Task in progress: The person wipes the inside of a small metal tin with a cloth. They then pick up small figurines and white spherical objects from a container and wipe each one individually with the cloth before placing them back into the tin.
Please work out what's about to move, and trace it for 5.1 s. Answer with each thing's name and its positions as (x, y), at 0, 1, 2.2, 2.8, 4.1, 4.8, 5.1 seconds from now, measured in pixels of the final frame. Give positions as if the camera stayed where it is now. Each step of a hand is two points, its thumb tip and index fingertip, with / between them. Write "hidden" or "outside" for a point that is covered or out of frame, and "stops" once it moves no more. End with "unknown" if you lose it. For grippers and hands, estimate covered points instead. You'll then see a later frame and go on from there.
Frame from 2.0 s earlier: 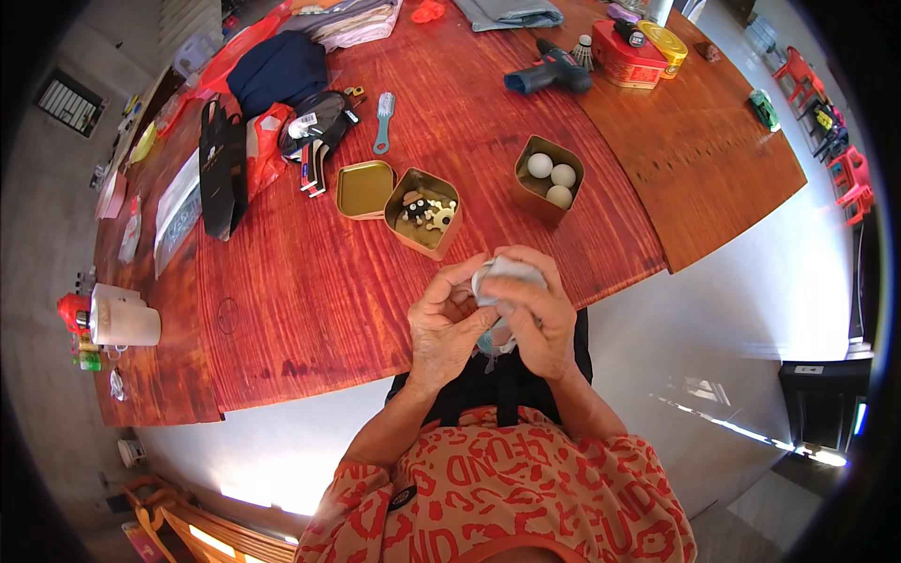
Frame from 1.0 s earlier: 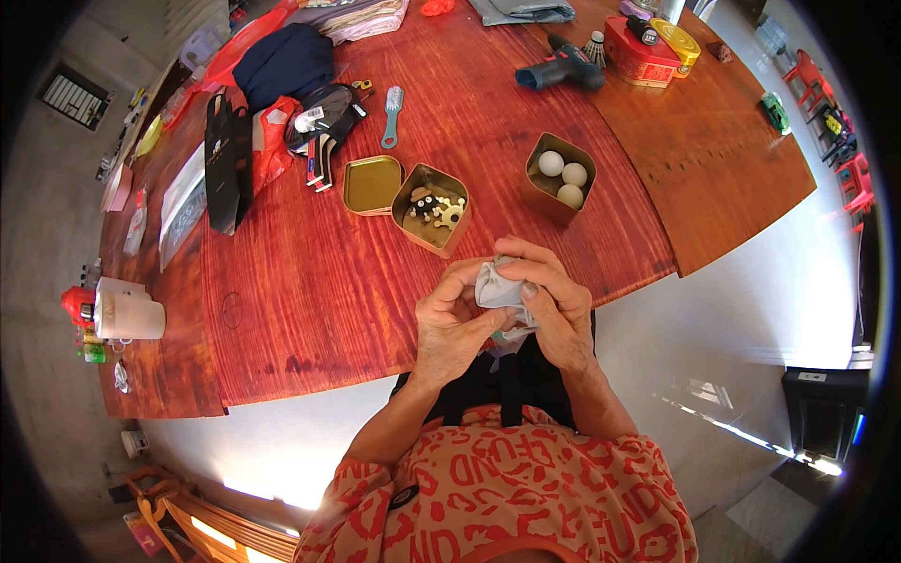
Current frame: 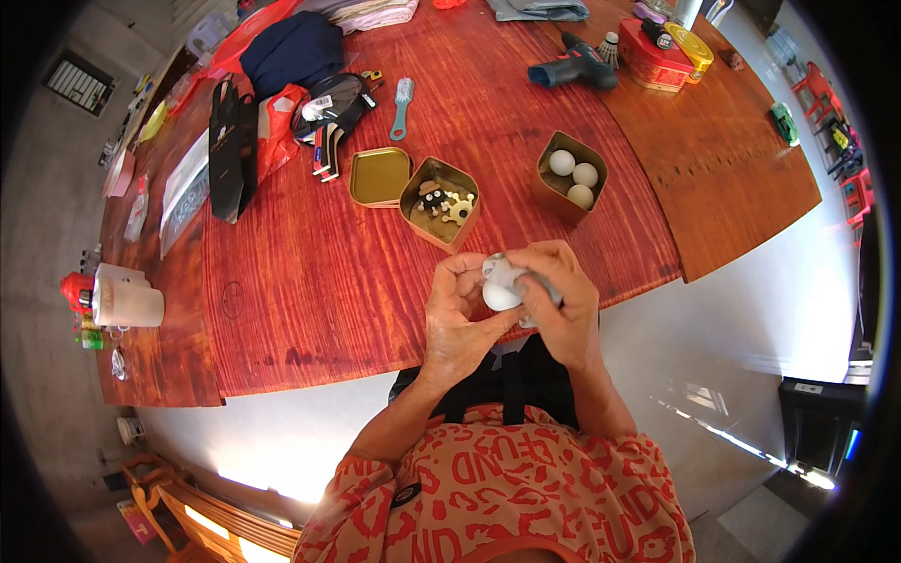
grey cleaning cloth: (521, 281) (522, 289) (528, 292) (531, 298) (524, 298) (530, 300) (521, 304)
left hand: (523, 311)/(487, 258) (511, 312)/(504, 270) (479, 288)/(489, 253) (494, 304)/(489, 255) (488, 309)/(480, 255) (503, 316)/(493, 266) (502, 317)/(495, 268)
right hand: (518, 288)/(512, 265) (529, 285)/(525, 263) (529, 266)/(521, 249) (525, 270)/(522, 262) (517, 275)/(516, 264) (516, 289)/(519, 273) (508, 295)/(510, 280)

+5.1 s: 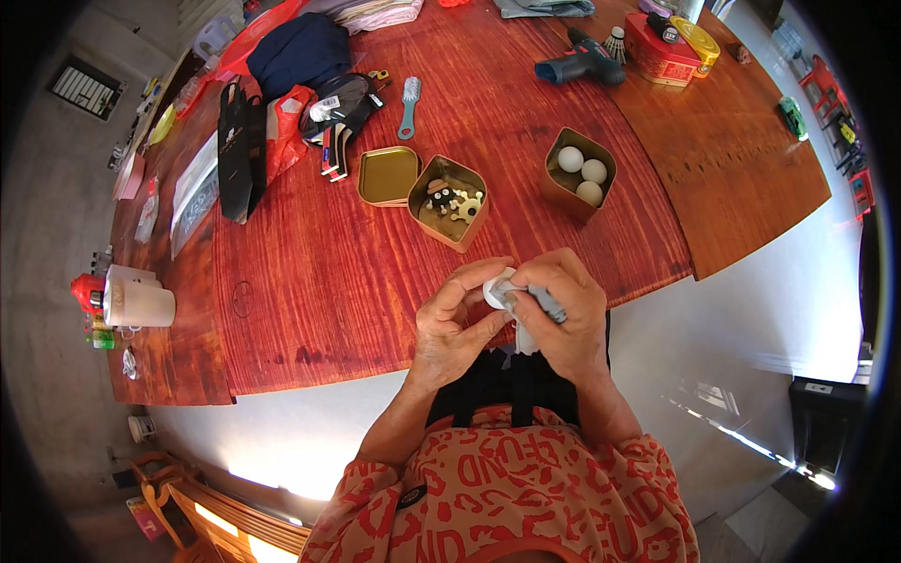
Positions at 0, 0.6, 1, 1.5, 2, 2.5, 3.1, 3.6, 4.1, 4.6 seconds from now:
white ping-pong ball: (500, 290) (487, 266) (504, 277) (492, 273) (493, 275) (497, 273) (498, 270) (497, 268) (509, 276) (502, 287)
grey cleaning cloth: (529, 303) (529, 296) (533, 277) (516, 295) (526, 293) (530, 286) (519, 297) (513, 295) (540, 279) (534, 295)
left hand: (510, 315)/(503, 266) (475, 277)/(484, 245) (487, 287)/(494, 251) (471, 283)/(480, 247) (459, 273)/(489, 261) (468, 272)/(495, 257) (468, 271)/(491, 258) (471, 275)/(490, 258) (488, 285)/(502, 255) (509, 310)/(496, 263)
right hand: (516, 293)/(517, 278) (520, 288)/(529, 274) (528, 254)/(532, 246) (508, 288)/(515, 271) (514, 290)/(522, 274) (519, 281)/(528, 263) (499, 290)/(509, 278) (496, 297)/(502, 285) (534, 266)/(535, 253) (526, 285)/(527, 268)

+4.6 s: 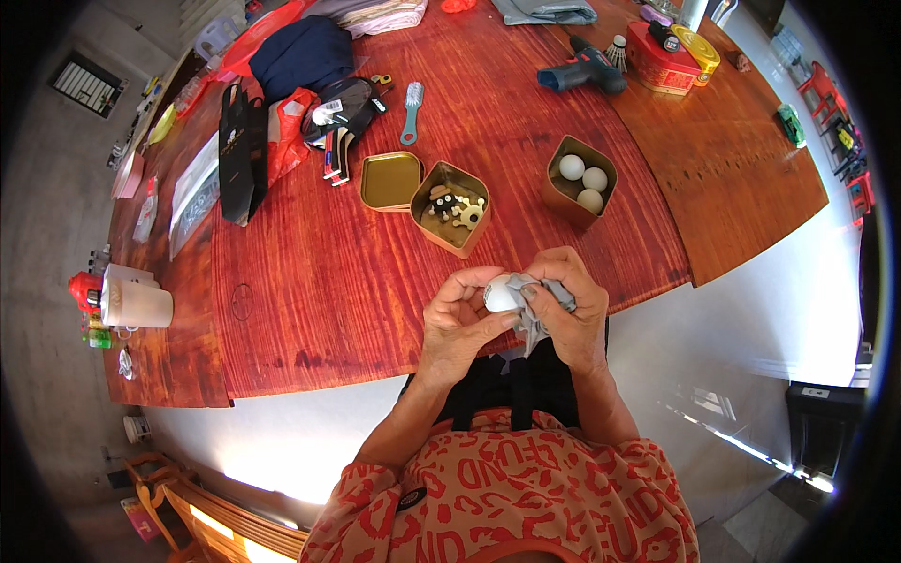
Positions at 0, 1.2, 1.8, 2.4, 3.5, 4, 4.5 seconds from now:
white ping-pong ball: (504, 293) (508, 302) (502, 285) (510, 290) (488, 277) stops
grey cleaning cloth: (535, 301) (535, 312) (527, 304) (537, 299) (519, 302) (524, 299) (505, 330)
left hand: (511, 316)/(498, 269) (520, 328)/(495, 270) (505, 311)/(492, 262) (499, 308)/(501, 265) (484, 294)/(475, 258) (468, 288)/(483, 261) (463, 281)/(483, 263)
right hand: (528, 292)/(528, 274) (524, 309)/(527, 290) (522, 293)/(524, 276) (528, 285)/(530, 270) (511, 295)/(520, 276) (515, 294)/(529, 274) (490, 329)/(497, 313)

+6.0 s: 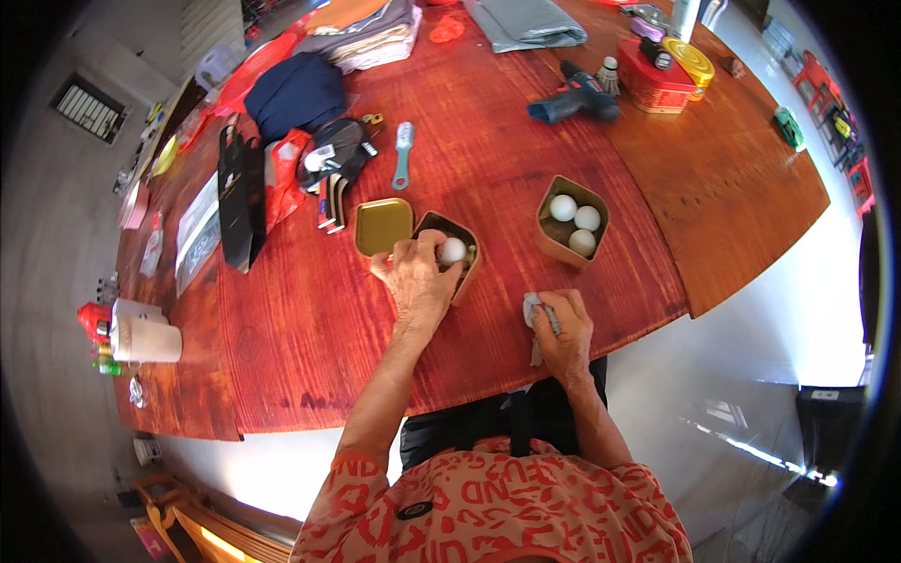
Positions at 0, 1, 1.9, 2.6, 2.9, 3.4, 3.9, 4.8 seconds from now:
white ping-pong ball: (563, 208) (563, 210) (510, 299) (508, 346) (498, 348) (505, 345) (509, 365) (488, 340)
grey cleaning cloth: (538, 318) (532, 323) (554, 329) (523, 340) (514, 359) (524, 358) (531, 369) (516, 359)
left hand: (455, 262)/(442, 244) (558, 232)/(548, 204) (519, 321)/(503, 277) (516, 364)/(504, 321) (505, 364)/(495, 320) (511, 365)/(501, 310) (521, 378)/(509, 341) (481, 350)/(490, 320)
right hand: (539, 311)/(542, 296) (533, 322)/(540, 304) (551, 324)/(558, 303) (523, 315)/(514, 303) (515, 360)/(510, 346) (522, 341)/(521, 327) (516, 344)/(519, 333) (510, 345)/(512, 333)

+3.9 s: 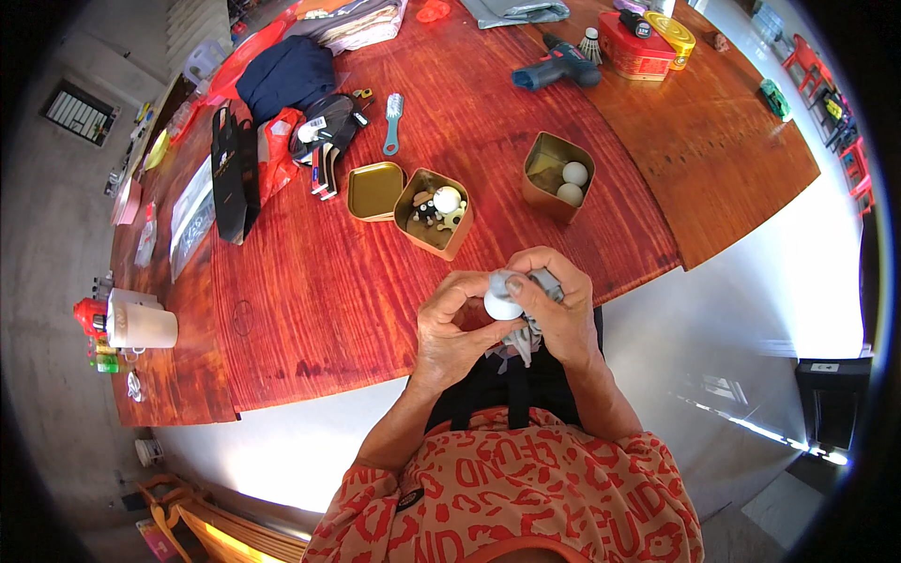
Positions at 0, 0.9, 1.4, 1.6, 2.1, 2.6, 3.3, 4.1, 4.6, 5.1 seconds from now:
white ping-pong ball: (504, 301) (482, 278) (488, 284) (488, 276) (501, 297) (497, 291) (493, 283) (490, 278) (500, 283) (497, 287)
grey cleaning cloth: (527, 308) (511, 298) (517, 299) (516, 294) (526, 309) (509, 302) (512, 300) (511, 301) (524, 298) (518, 300)
left hand: (517, 322)/(504, 281) (476, 292)/(483, 265) (480, 296)/(490, 262) (488, 292)/(488, 253) (513, 321)/(500, 270) (506, 311)/(491, 280) (502, 303)/(484, 264) (479, 294)/(484, 263) (479, 290)/(496, 263) (490, 302)/(492, 264)
right hand: (511, 282)/(513, 272) (504, 285)/(506, 271) (512, 275)/(510, 261) (512, 275)/(511, 261) (516, 282)/(513, 269) (496, 299)/(501, 283) (508, 290)/(511, 275) (499, 300)/(503, 279) (518, 272)/(516, 254) (514, 292)/(511, 273)

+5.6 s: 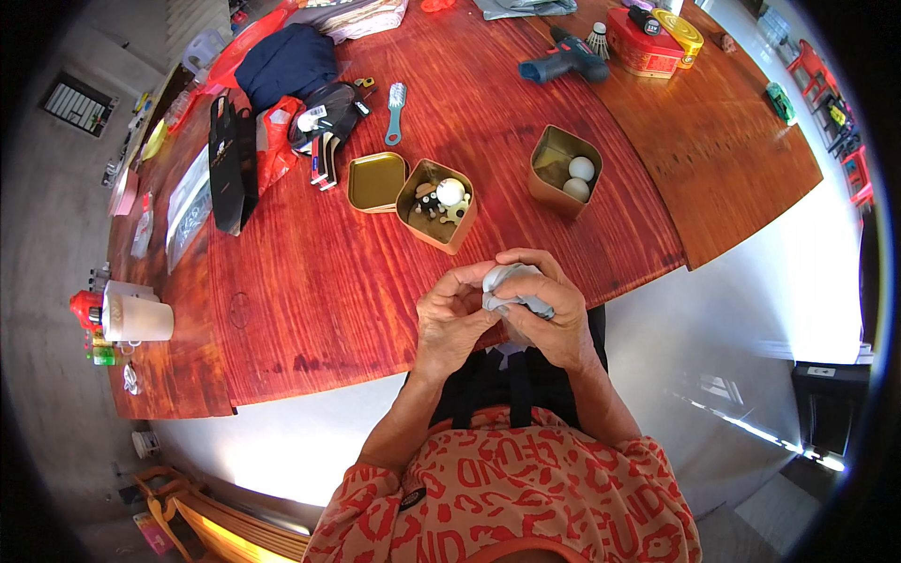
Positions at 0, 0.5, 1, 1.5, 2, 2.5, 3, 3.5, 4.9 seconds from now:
white ping-pong ball: (497, 284) (508, 291) (505, 289) (492, 271) (506, 279) (499, 286) (504, 289) (509, 293) (478, 273)
grey cleaning cloth: (515, 290) (526, 301) (524, 309) (512, 293) (530, 301) (526, 310) (520, 300) (529, 301) (511, 291)
left hand: (504, 306)/(495, 269) (516, 313)/(501, 275) (508, 313)/(499, 271) (478, 281)/(491, 257) (485, 286)/(504, 259) (505, 305)/(500, 256) (516, 317)/(503, 273) (525, 314)/(506, 272) (459, 277)/(474, 262)
right hand: (507, 307)/(500, 292) (517, 265)/(511, 252) (518, 295)/(512, 279) (506, 302)/(499, 289) (530, 270)/(526, 255) (524, 298)/(521, 282) (512, 306)/(510, 288) (528, 268)/(528, 256) (505, 317)/(495, 282)

